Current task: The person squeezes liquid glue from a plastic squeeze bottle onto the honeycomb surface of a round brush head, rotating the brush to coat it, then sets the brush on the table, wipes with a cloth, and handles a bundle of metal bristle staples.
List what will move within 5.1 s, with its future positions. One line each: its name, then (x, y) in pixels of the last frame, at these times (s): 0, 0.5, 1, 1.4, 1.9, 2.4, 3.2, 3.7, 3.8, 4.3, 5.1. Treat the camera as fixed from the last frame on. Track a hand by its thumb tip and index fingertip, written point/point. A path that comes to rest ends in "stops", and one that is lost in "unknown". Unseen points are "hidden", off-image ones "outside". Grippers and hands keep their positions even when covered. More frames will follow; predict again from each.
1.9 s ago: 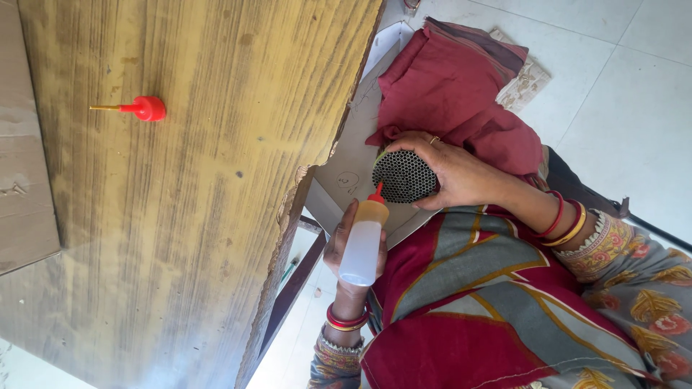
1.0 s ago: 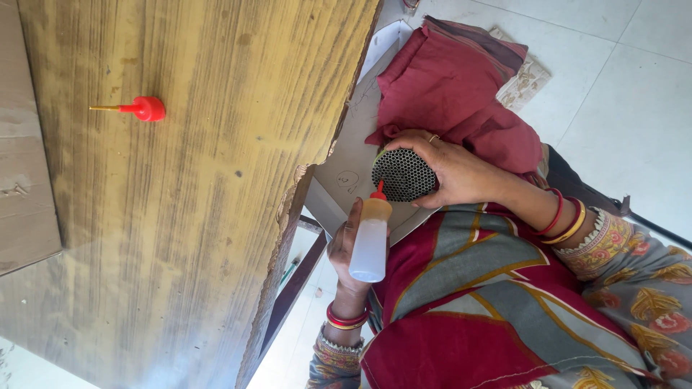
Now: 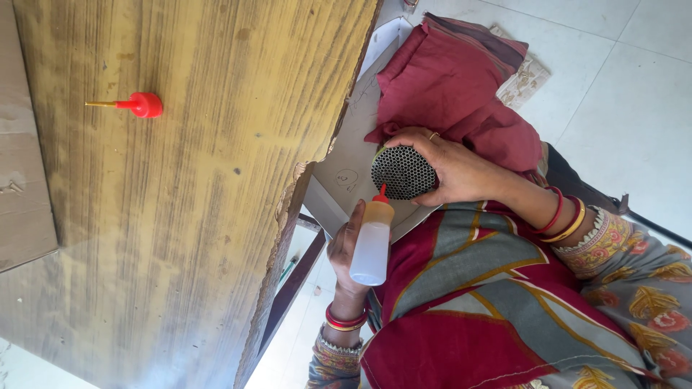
translucent glue squeeze bottle with red nozzle: (372, 241) (374, 243) (375, 246) (376, 247) (377, 248) (377, 250) (357, 239) (362, 228) stops
left hand: (390, 229)/(360, 207) (390, 229)/(362, 208) (389, 232)/(367, 215) (390, 232)/(369, 217) (391, 234)/(370, 218) (389, 235)/(374, 224) (375, 226)/(353, 210) (377, 214)/(356, 203) (379, 217)/(358, 204) (381, 221)/(363, 208) (378, 219)/(356, 206)

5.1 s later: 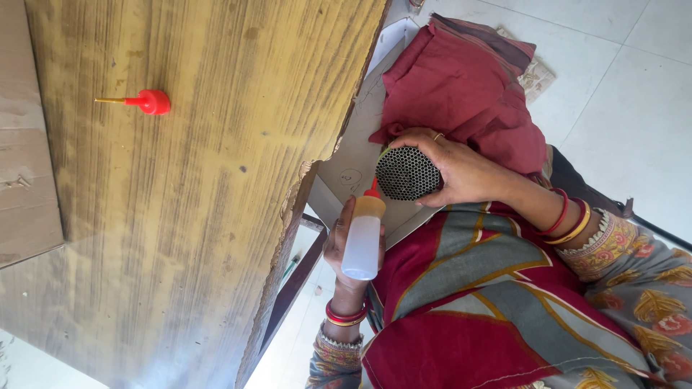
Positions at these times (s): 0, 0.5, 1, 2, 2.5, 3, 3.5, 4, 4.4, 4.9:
translucent glue squeeze bottle with red nozzle: (363, 236) (366, 240) (370, 243) (372, 247) (373, 250) (375, 252) (375, 254) (376, 254) (379, 256) (376, 241)
left hand: (382, 223)/(360, 209) (386, 227)/(366, 213) (390, 229)/(369, 216) (389, 232)/(373, 221) (391, 235)/(375, 225) (393, 237)/(373, 224) (393, 240)/(375, 227) (393, 240)/(376, 231) (388, 243)/(379, 232) (397, 230)/(373, 213)

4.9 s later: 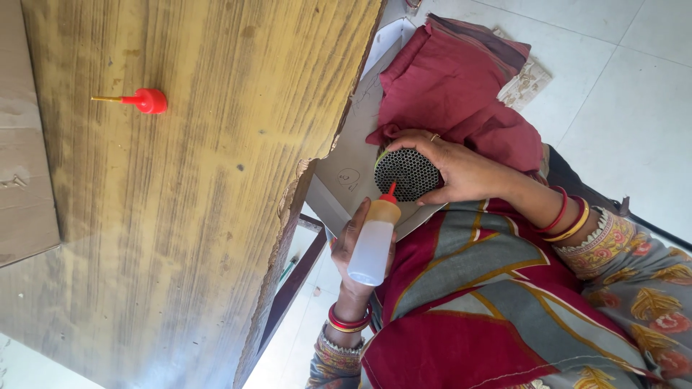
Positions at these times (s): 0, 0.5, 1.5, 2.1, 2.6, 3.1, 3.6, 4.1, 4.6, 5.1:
translucent glue squeeze bottle with red nozzle: (374, 240) (387, 238) (375, 233) (357, 242) (365, 241) (367, 243) (369, 245) (370, 247) stops
left hand: (395, 229)/(371, 212) (401, 226)/(377, 201) (393, 219)/(376, 208) (374, 231)/(353, 212) (379, 226)/(357, 215) (384, 229)/(364, 219) (385, 232)/(361, 218) (384, 230)/(369, 222) (386, 233)/(366, 220) (387, 234)/(370, 224)

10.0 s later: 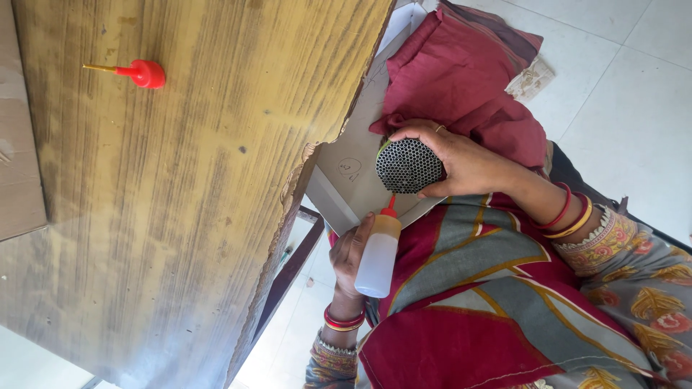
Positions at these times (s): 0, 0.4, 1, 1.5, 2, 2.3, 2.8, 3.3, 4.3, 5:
translucent glue squeeze bottle with red nozzle: (378, 254) (384, 253) (384, 252) (371, 244) (373, 245) (379, 242) (331, 238) (336, 228) (428, 225) (445, 225)
round honeycomb brush head with green band: (410, 165) (409, 167) (407, 166) (406, 170) (407, 171) (407, 169) (420, 143) (488, 105) (492, 116) (482, 115)
left hand: (391, 238)/(367, 215) (388, 237)/(368, 214) (389, 237)/(369, 212) (386, 228)/(365, 218) (381, 228)/(354, 209) (380, 228)/(358, 206) (347, 241)/(334, 200) (339, 232)/(363, 198) (462, 208)/(435, 179) (449, 202)/(426, 164)
right hand: (422, 198)/(393, 137) (421, 199)/(391, 139) (420, 197)/(389, 140) (420, 202)/(388, 146) (421, 202)/(388, 146) (422, 201)/(389, 144) (424, 184)/(419, 104) (454, 164)/(538, 45) (452, 166)/(539, 67) (448, 169)/(525, 70)

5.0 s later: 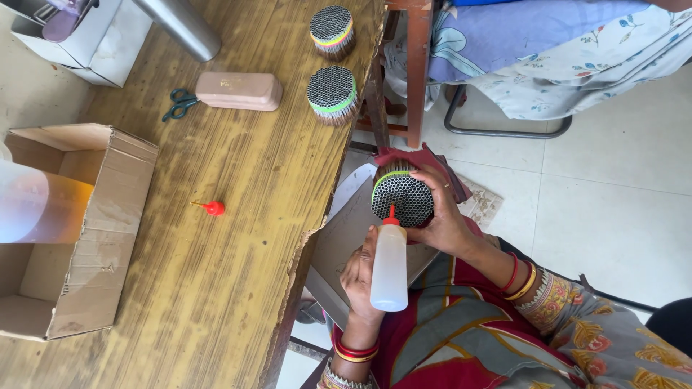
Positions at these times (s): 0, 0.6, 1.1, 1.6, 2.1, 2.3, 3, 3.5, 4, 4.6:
translucent glue squeeze bottle with red nozzle: (389, 265) (369, 266) (385, 258) (387, 261) (390, 259) (368, 268) (352, 277) (370, 280) (379, 276) (385, 273)
left hand: (392, 251)/(369, 226) (388, 252)/(369, 234) (400, 245)/(365, 218) (407, 246)/(375, 222) (408, 244)/(381, 224) (390, 255)/(366, 233) (369, 271)/(349, 243) (390, 269)/(365, 245) (399, 264)/(378, 241) (402, 258)/(369, 233)
right hand: (395, 234)/(414, 174) (393, 236)/(412, 176) (394, 243)/(406, 183) (394, 244)/(405, 183) (394, 242)/(403, 185) (392, 241)/(408, 177) (392, 231)/(419, 167) (395, 228)/(424, 166) (390, 236)/(417, 174) (389, 243)/(414, 178)

